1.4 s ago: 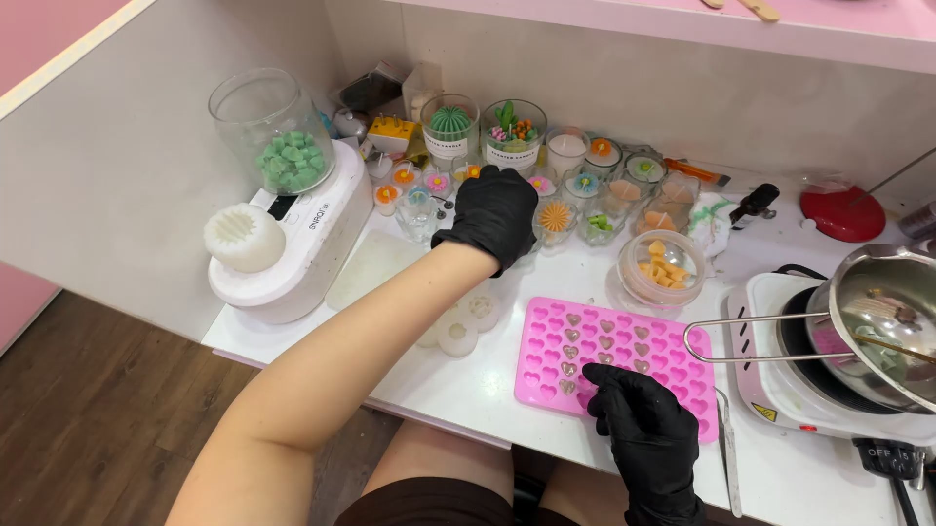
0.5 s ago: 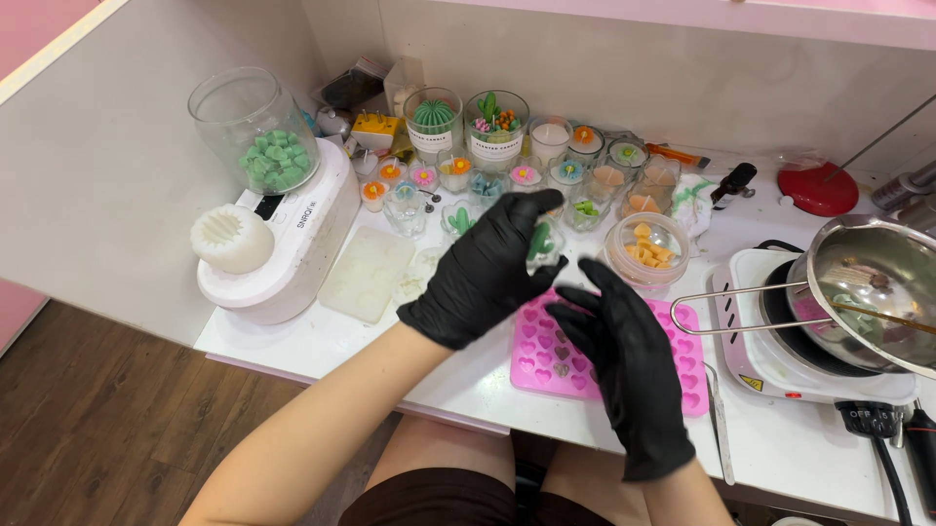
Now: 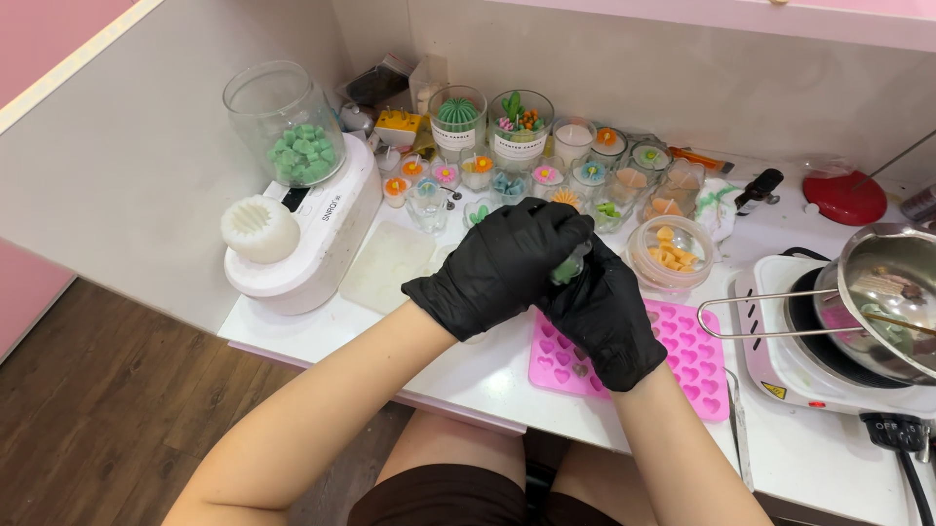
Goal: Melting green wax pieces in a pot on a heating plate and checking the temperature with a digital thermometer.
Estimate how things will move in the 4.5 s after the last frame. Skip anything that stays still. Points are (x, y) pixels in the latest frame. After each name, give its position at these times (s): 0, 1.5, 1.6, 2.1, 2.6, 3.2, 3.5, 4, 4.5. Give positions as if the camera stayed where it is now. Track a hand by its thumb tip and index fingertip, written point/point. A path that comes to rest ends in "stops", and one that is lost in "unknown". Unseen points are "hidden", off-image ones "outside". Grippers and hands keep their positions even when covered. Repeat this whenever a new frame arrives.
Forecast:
small flower-shaped glass cup: (570, 262) (534, 219) (526, 221) stops
pale green wax cactus: (566, 269) (602, 225) (601, 226) (568, 202) (541, 208) (489, 100) (521, 85) (527, 113) (538, 108)
left hand: (561, 265)/(585, 229) (540, 241)/(542, 189) (551, 228)/(559, 192) (568, 192)/(566, 189) (546, 204)/(542, 198) (489, 90)/(496, 87) (527, 69)/(522, 66) (521, 105)/(535, 102) (508, 109)/(520, 103)
right hand: (530, 280)/(540, 235) (687, 222)/(606, 194) (690, 222)/(607, 196) (708, 227)/(619, 199) (703, 225)/(625, 192) (689, 225)/(620, 191) (679, 219)/(615, 193) (678, 217)/(611, 195) (672, 222)/(609, 201)

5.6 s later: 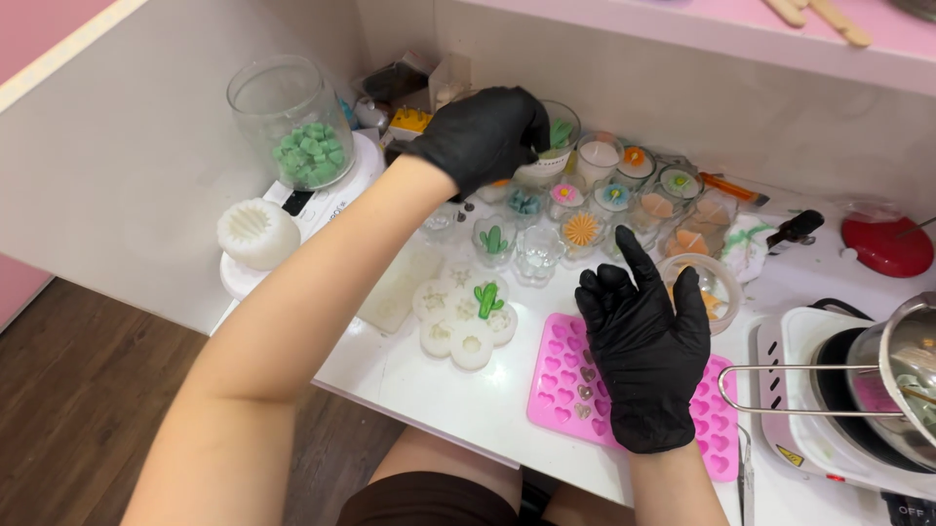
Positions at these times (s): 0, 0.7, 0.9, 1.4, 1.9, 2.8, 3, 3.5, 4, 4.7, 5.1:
pale green wax cactus: (560, 134) (538, 104) (533, 97) (530, 103) hidden hidden hidden hidden hidden (531, 128) (531, 128)
left hand: (525, 153)/(535, 145) (561, 106)/(537, 107) (537, 76)/(536, 73) (530, 105)/(516, 99) (523, 104)/(523, 103) (523, 112)/(529, 111) (524, 112)/(530, 109) (518, 121)/(520, 115) (521, 113)/(520, 116) (477, 179)/(496, 170) (484, 333)/(482, 282)
right hand: (692, 270)/(623, 234) (666, 270)/(600, 239) (670, 265)/(604, 236) (667, 263)/(604, 233) (662, 262)/(601, 234) (652, 264)/(596, 236) (651, 264)/(593, 236) (647, 263)/(590, 236) (644, 266)/(588, 237) (663, 274)/(603, 244) (671, 286)/(609, 252)

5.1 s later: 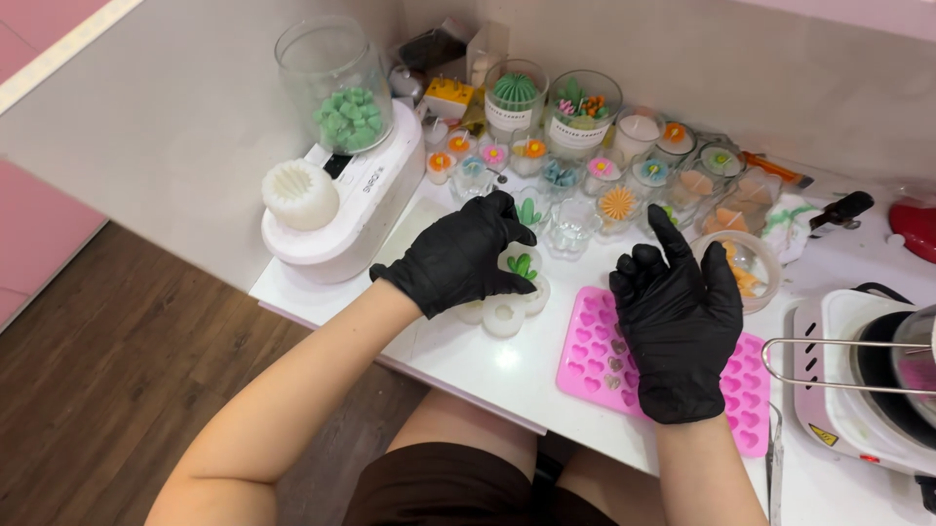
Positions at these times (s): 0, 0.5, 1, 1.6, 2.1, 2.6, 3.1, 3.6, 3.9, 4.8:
dark green wax cactus: (522, 267) (526, 257) (515, 259) (583, 180) (619, 195) (655, 210) stops
left hand: (525, 292)/(523, 243) (531, 276)/(532, 232) (525, 275)/(526, 234) (603, 180)/(612, 154) (915, 265)/(919, 197) (903, 346)/(897, 282) (882, 324)/outside (893, 338)/outside (898, 337)/outside (896, 335)/outside
right hand: (721, 248)/(656, 215) (714, 235)/(653, 213) (576, 282)/(537, 265) (736, 415)/(683, 374) outside outside outside outside outside outside

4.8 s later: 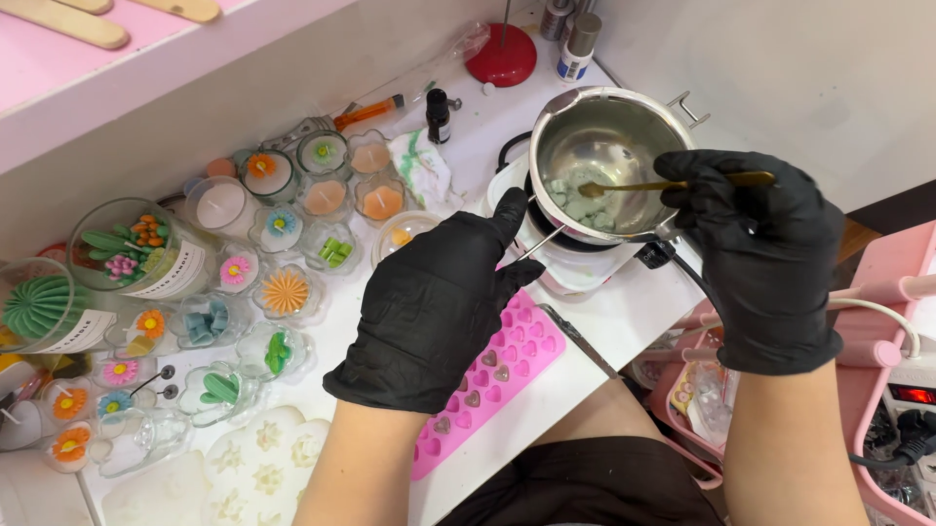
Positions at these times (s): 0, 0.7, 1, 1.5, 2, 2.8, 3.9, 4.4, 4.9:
long gold stirring spoon: (676, 184) (689, 184) (684, 192) (677, 194) (674, 170) (686, 191) (649, 189) (656, 182) (648, 192)
right hand: (702, 176)/(696, 169) (702, 184)/(714, 177) (691, 185)/(703, 182) (686, 186)/(689, 187) (693, 167)/(700, 158) (697, 172)/(699, 166) (663, 206)/(663, 179) (659, 196)/(654, 179) (655, 208)/(665, 208)

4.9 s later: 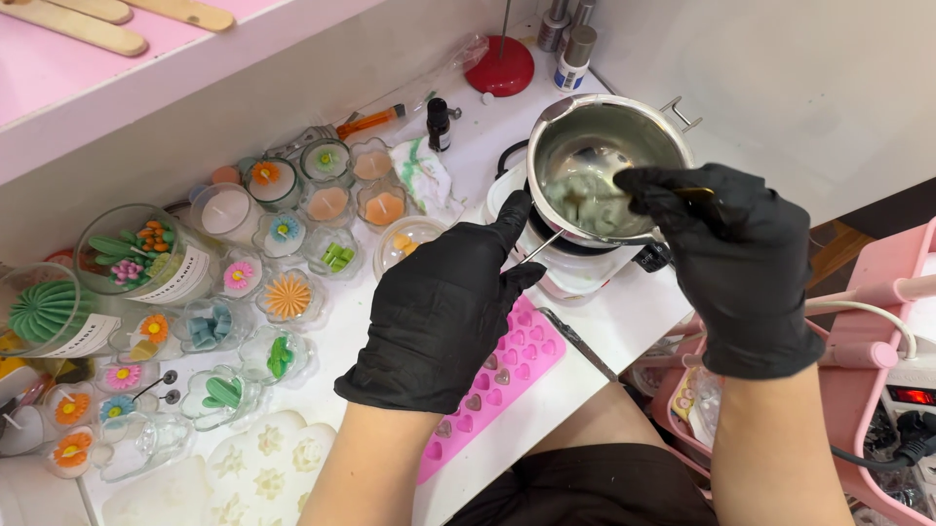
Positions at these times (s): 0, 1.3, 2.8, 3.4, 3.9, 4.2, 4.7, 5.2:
long gold stirring spoon: (643, 194) (665, 189) (648, 184) (706, 179) (679, 176) (725, 176) (683, 189) (690, 189)
left hand: (532, 277)/(524, 196) (528, 283)/(520, 196) (528, 282)/(518, 193) (527, 280)/(530, 192) (551, 263)/(530, 205) (554, 267)/(547, 189) (546, 261)/(528, 199) (536, 268)/(507, 205)
right hand: (651, 209)/(660, 208) (660, 193)/(656, 179) (638, 185)/(634, 168) (741, 155)/(725, 157) (736, 155)/(709, 159) (778, 148)/(752, 159) (752, 156)/(711, 170) (728, 178)/(714, 171)

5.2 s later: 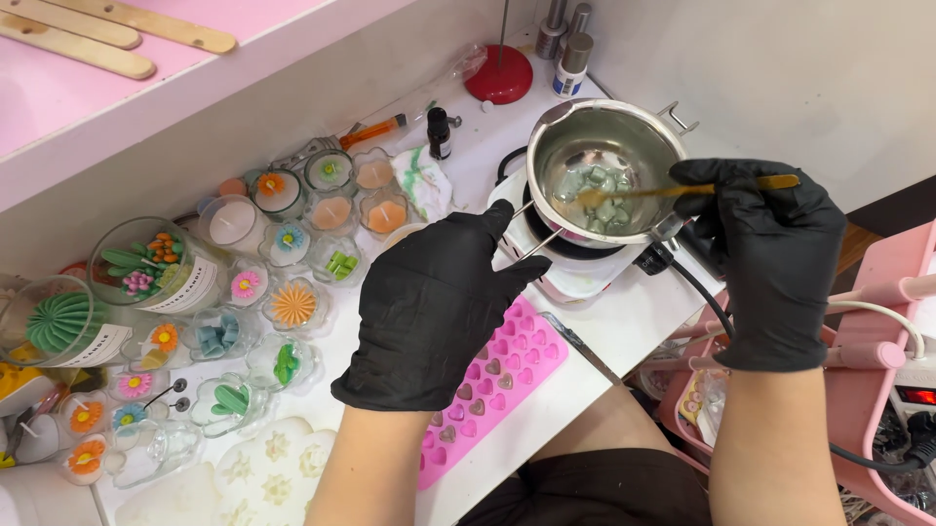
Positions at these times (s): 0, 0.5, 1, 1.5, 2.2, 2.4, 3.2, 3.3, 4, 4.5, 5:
long gold stirring spoon: (687, 190) (676, 196) (660, 211) (670, 201) (676, 199) (667, 198) (676, 195) (676, 193) (666, 205) (695, 190) (696, 169)
right hand: (725, 179)/(710, 172) (686, 199)/(691, 192) (680, 203)/(688, 197) (683, 193)/(681, 197) (686, 199)/(696, 187) (679, 201)/(694, 184) (679, 191)/(678, 188) (686, 190)/(681, 185) (686, 190)/(682, 196) (729, 170)/(717, 170) (733, 167)/(713, 155)

